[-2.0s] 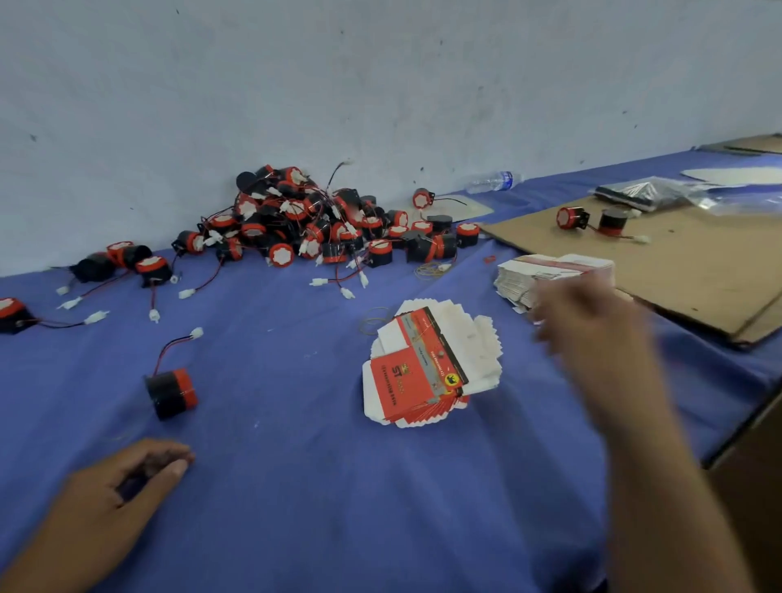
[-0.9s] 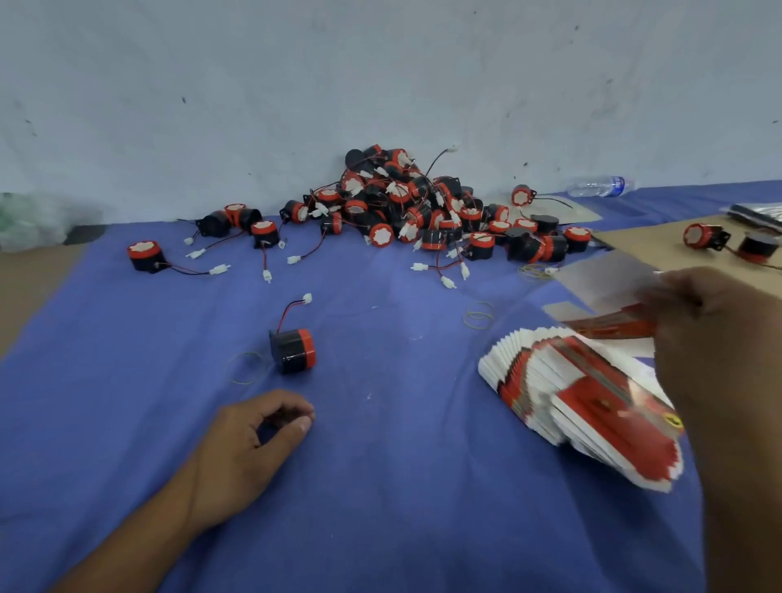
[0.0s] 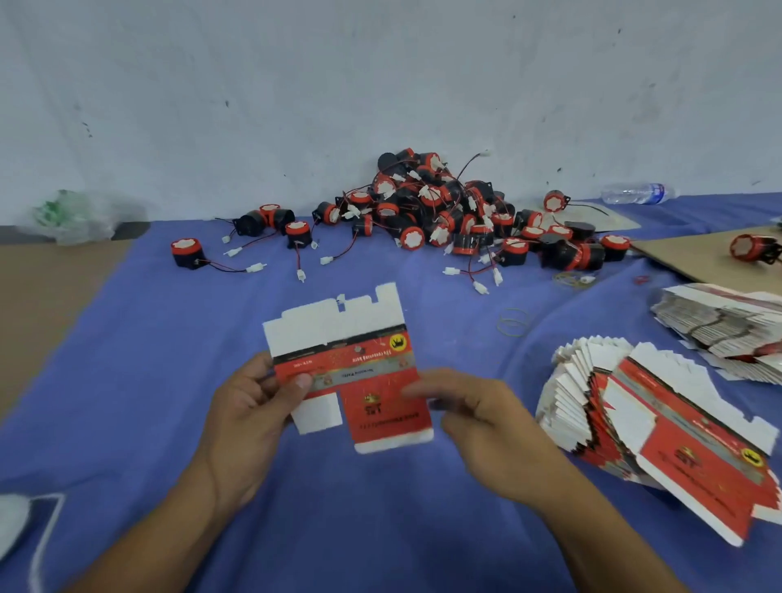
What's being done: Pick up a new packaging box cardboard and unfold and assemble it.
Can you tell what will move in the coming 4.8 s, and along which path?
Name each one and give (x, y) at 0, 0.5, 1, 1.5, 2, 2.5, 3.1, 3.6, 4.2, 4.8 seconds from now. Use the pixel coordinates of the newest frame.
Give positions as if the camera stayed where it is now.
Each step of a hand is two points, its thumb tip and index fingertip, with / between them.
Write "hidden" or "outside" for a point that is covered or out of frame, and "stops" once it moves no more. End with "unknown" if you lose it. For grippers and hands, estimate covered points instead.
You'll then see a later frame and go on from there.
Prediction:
red and white packaging box: (352, 370) (334, 399) (380, 412) (368, 411) (355, 404) (402, 438) (389, 458) (376, 454) (359, 414) (368, 414)
left hand: (307, 378)/(313, 348) (285, 359)/(307, 315) (372, 449)/(356, 327) (365, 433)/(357, 339) (364, 422)/(367, 345) (403, 446)/(412, 388) (375, 427)/(372, 415) (365, 435)/(390, 421) (346, 385)/(359, 375) (393, 430)/(368, 355)
right hand: (452, 411)/(405, 393) (358, 472)/(339, 390) (345, 461)/(367, 350) (363, 460)/(363, 349) (363, 459)/(351, 356) (415, 392)/(388, 378) (390, 410)/(373, 375) (386, 423)/(367, 390) (394, 395)/(362, 375) (410, 375)/(388, 394)

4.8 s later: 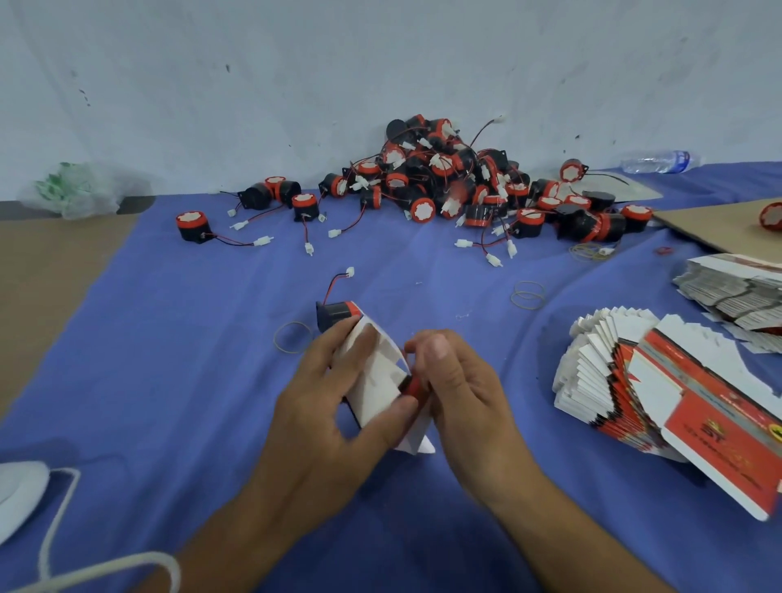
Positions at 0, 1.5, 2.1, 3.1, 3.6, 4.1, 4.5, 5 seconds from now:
red and white packaging box: (385, 381) (371, 380) (375, 385) (370, 378) (370, 377) (366, 379) (376, 398) (365, 378)
left hand: (410, 399)/(382, 324) (411, 439)/(361, 314) (405, 414)/(360, 325) (403, 400)/(349, 325) (401, 395)/(357, 312) (409, 400)/(355, 322) (420, 416)/(370, 335) (408, 418)/(376, 336)
right hand: (429, 343)/(403, 364) (385, 376)/(354, 339) (381, 363)/(359, 338) (383, 359)/(360, 321) (377, 370)/(371, 312) (379, 362)/(357, 313) (369, 371)/(365, 312) (375, 355)/(361, 314)

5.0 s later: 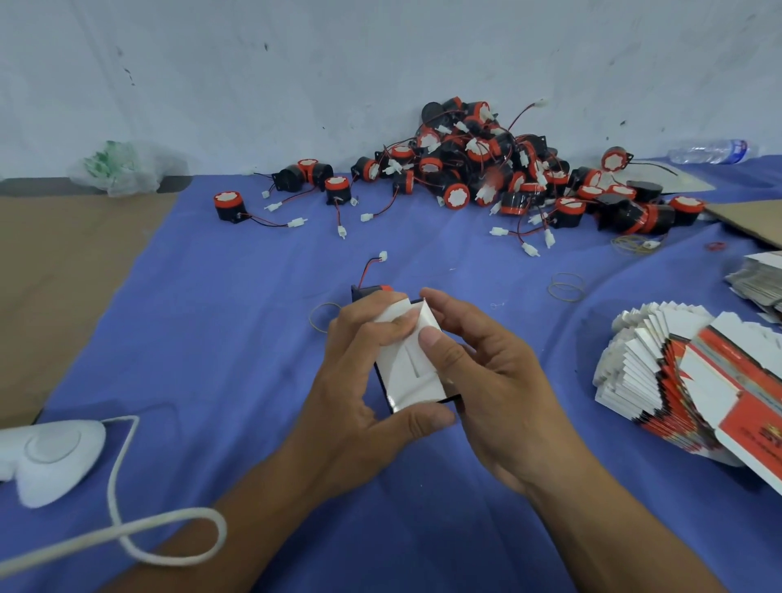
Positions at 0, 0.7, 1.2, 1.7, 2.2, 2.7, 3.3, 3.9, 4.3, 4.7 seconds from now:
red and white packaging box: (412, 359) (417, 373) (415, 367) (419, 378) (424, 381) (421, 373) (414, 353) (428, 356) (426, 362) (401, 348)
black and red wired sensor: (370, 292) (370, 292) (370, 292) (370, 292) (370, 292) (370, 292) (370, 292) (370, 292) (370, 292) (374, 277)
left hand: (454, 401)/(422, 318) (428, 388)/(427, 338) (382, 347)/(410, 323) (392, 364)/(421, 325) (399, 383)/(419, 310) (406, 368)/(407, 320) (448, 430)/(420, 297) (420, 376)/(395, 372) (429, 408)/(383, 393) (394, 387)/(356, 364)
right hand: (423, 336)/(412, 294) (421, 381)/(425, 316) (431, 351)/(448, 346) (440, 348)/(445, 350) (430, 352)/(431, 334) (427, 344)/(435, 288) (421, 364)/(435, 300) (480, 336)/(470, 335) (467, 344)/(502, 383) (366, 254)/(406, 272)

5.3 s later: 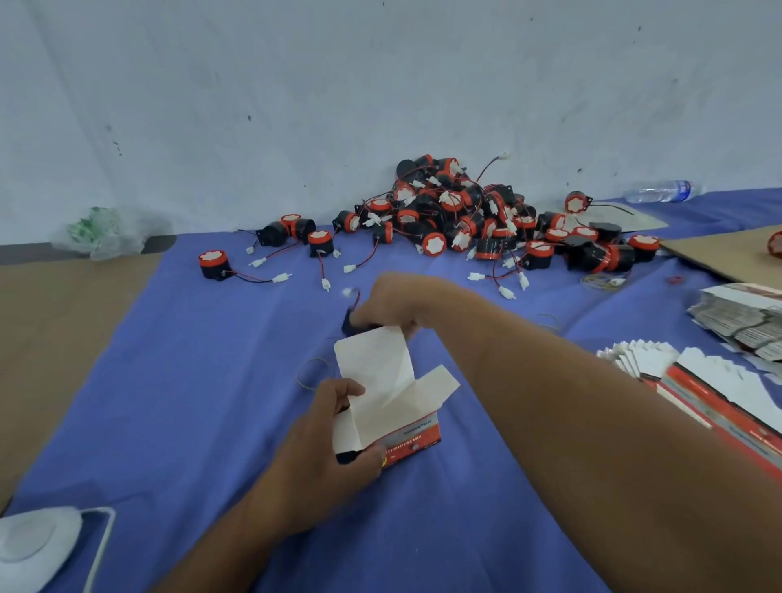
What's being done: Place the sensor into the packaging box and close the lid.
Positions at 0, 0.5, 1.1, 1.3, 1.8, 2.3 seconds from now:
red and white packaging box: (391, 410) (383, 430) (398, 423) (399, 417) (400, 413) (396, 385)
black and red wired sensor: (362, 320) (390, 390) (404, 402) (402, 403) (399, 417) (398, 409)
left hand: (383, 452)/(361, 395) (389, 454)/(370, 387) (388, 425)/(389, 404) (375, 401)/(381, 397) (384, 397)/(394, 397) (398, 415)/(392, 429)
right hand: (357, 321)/(376, 323) (422, 411)/(372, 377) (428, 405)/(381, 388) (416, 403)/(388, 388) (419, 415)/(394, 406) (381, 408)/(387, 410)

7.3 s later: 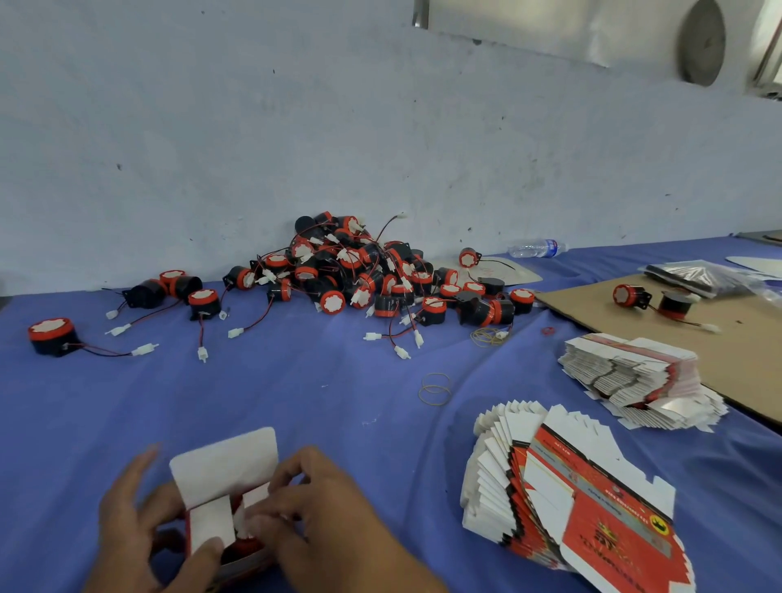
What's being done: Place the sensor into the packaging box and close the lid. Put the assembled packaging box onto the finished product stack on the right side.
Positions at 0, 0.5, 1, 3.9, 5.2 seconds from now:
red and white packaging box: (601, 499) (601, 499) (601, 499) (577, 496) (174, 536)
left hand: (221, 562)/(207, 472) (236, 504)/(263, 551) unknown
right hand: (244, 519)/(239, 518) (240, 537)/(240, 479) unknown

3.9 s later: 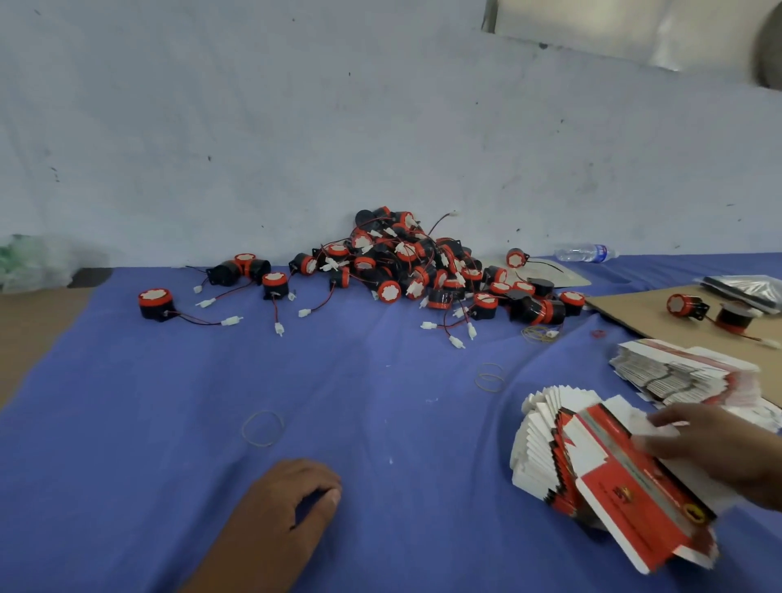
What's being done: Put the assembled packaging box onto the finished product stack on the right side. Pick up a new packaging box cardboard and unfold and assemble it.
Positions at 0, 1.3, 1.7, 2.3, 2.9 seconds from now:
red and white packaging box: (638, 477) (349, 446) (355, 435) (342, 447) (325, 463)
left hand: (337, 493)/(343, 496) (378, 532)/(330, 394) (349, 503)/(344, 421) (321, 444)/(328, 414) (312, 495)/(312, 411)
right hand: (636, 465)/(648, 444) (339, 458)/(323, 438) (329, 496)/(341, 389) (331, 476)/(327, 408) (360, 464)/(336, 421)

